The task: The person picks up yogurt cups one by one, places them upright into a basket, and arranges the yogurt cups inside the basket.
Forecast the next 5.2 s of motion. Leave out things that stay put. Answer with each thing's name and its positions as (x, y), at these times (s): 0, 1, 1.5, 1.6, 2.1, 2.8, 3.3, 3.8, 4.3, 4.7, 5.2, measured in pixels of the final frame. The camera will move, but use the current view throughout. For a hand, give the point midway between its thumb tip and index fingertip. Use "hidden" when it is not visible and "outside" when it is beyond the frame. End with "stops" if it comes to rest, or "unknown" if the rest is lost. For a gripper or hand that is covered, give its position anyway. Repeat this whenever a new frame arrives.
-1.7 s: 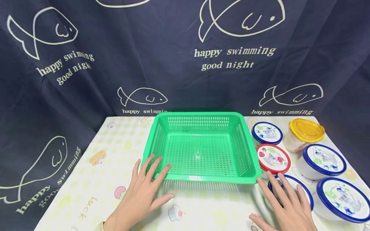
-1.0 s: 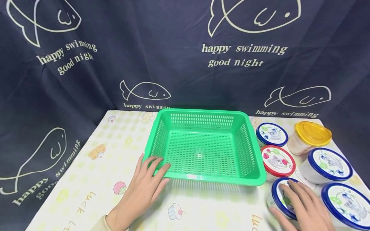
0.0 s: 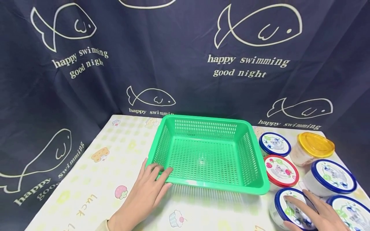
blue-lidded yogurt cup: (291, 210) (295, 212) (296, 213) (297, 211) (290, 192) (278, 171) (268, 156) (258, 144) (250, 139) (245, 137) (241, 140)
right hand: (289, 211) (298, 218) (304, 216) (306, 215) (300, 188) (288, 171) (277, 161) (264, 146) (254, 139) (249, 138) (243, 142)

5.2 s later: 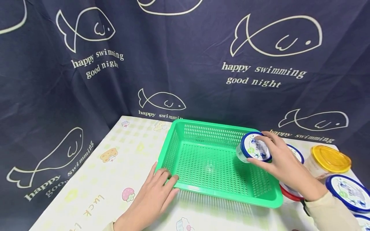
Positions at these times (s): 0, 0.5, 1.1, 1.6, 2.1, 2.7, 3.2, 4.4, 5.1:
blue-lidded yogurt cup: (254, 148) (249, 150) (243, 151) stops
right hand: (257, 151) (250, 153) (244, 152) (244, 150) (243, 151) (251, 155) (256, 158) (270, 164) (278, 164)

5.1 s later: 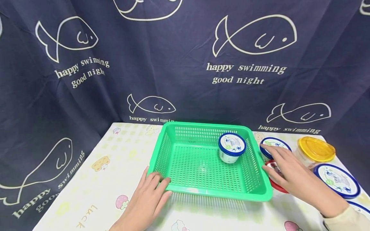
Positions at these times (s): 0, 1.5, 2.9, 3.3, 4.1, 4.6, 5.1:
red-lidded yogurt cup: (277, 178) (277, 178) (277, 176) (281, 176) (293, 170) (290, 167) (287, 161)
right hand: (265, 158) (270, 172) (272, 175) (278, 174) (288, 170) (284, 166) (283, 161)

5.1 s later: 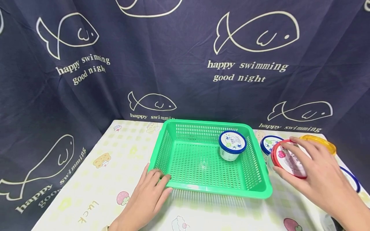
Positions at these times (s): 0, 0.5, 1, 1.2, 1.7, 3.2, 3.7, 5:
red-lidded yogurt cup: (288, 160) (286, 157) (286, 156) (285, 156) (281, 155) (252, 159) (247, 166) (239, 171)
right hand: (283, 160) (283, 157) (281, 156) (280, 156) (277, 156) (247, 162) (241, 168) (233, 173)

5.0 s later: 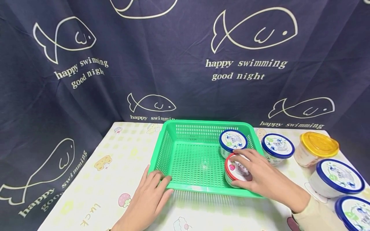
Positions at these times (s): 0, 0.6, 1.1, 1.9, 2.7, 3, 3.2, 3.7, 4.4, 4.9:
right hand: (234, 173) (234, 173) (235, 173) (245, 173) (255, 176) (262, 179) (269, 181) (283, 182) (304, 189) (323, 195)

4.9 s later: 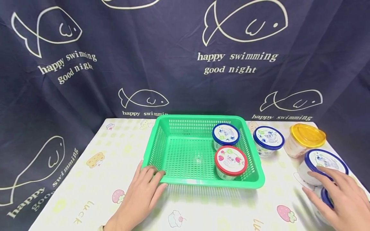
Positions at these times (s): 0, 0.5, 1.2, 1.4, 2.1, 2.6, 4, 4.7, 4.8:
blue-lidded yogurt cup: (337, 207) (337, 207) (337, 207) (337, 207) (337, 207) (335, 206) (311, 192) hidden hidden
right hand: (310, 185) (318, 188) (328, 189) (330, 191) (329, 192) (329, 193) (310, 175) (296, 167) (291, 165)

